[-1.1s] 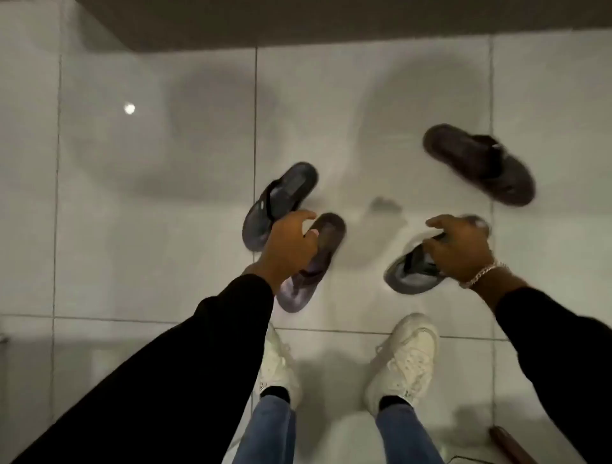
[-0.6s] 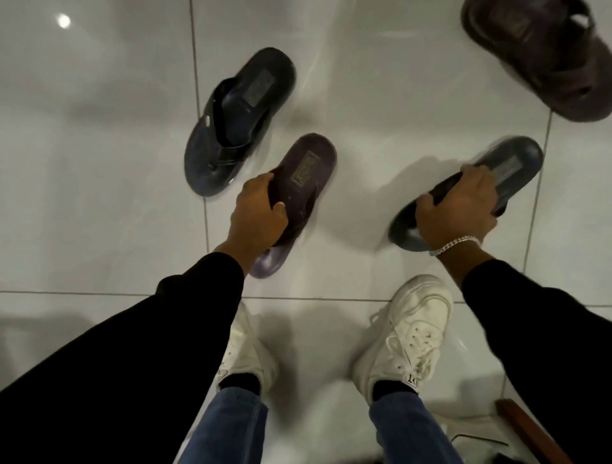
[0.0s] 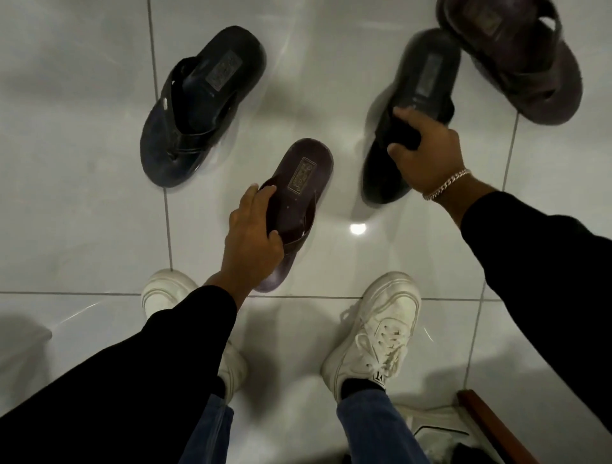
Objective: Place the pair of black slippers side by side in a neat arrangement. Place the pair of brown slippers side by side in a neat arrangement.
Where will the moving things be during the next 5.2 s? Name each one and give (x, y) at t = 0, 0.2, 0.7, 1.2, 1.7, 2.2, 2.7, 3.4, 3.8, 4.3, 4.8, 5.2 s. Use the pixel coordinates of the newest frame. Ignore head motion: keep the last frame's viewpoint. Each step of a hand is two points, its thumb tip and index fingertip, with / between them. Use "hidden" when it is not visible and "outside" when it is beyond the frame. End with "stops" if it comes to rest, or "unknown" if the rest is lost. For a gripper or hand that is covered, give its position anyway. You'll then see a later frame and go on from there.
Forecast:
black slipper: (202, 105) (202, 105) (202, 105) (202, 105) (202, 105) (201, 105) (196, 95) (113, 88) (64, 62) (58, 54) stops
black slipper: (411, 115) (399, 104) (356, 72) (346, 69) (295, 97) (286, 108) (255, 100) (160, 87) (121, 53) (113, 53) (128, 55) (128, 55)
brown slipper: (291, 212) (291, 214) (309, 224) (309, 224) (386, 199) (389, 144) stops
left hand: (273, 235)/(271, 190) (272, 240)/(265, 196) (288, 210)/(270, 163) (332, 84)/(324, 91) (278, 131)/(281, 125) (174, 131)/(154, 98) (170, 111)/(140, 82) (81, 94)/(76, 91) (34, 68)/(45, 77) (22, 60)/(22, 72) (88, 64)/(75, 40) (377, 161)/(353, 168)
right hand: (394, 146)/(399, 110) (400, 147)/(426, 111) (340, 200)/(366, 179) (378, 219)/(382, 221) (423, 209)/(421, 201) (286, 111)/(310, 104) (256, 104)/(273, 94) (176, 99)/(163, 88) (146, 64)/(137, 49) (145, 84)/(136, 66) (233, 94)/(219, 79) (467, 75)/(464, 64)

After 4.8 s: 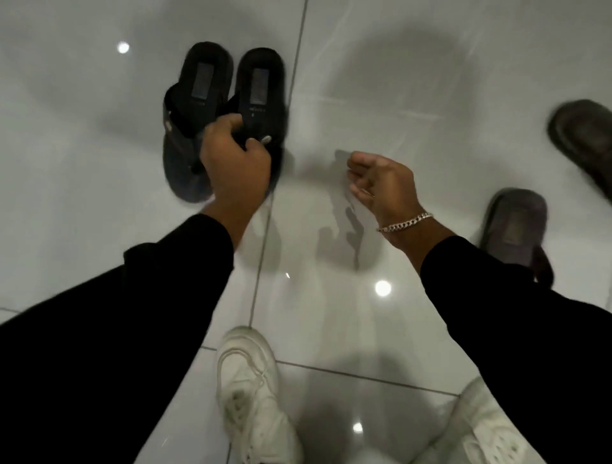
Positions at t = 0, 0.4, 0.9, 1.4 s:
brown slipper: (514, 247) (514, 247) (535, 261) (551, 217)
brown slipper: (591, 145) (591, 145) (536, 174) (514, 213)
left hand: (250, 142)/(242, 122) (489, 253)/(454, 254) (486, 249)/(481, 256) (516, 219)/(508, 203)
right hand: (364, 178)/(351, 163) (597, 189)/(587, 176) (608, 235)/(589, 217) (610, 239)/(607, 235)

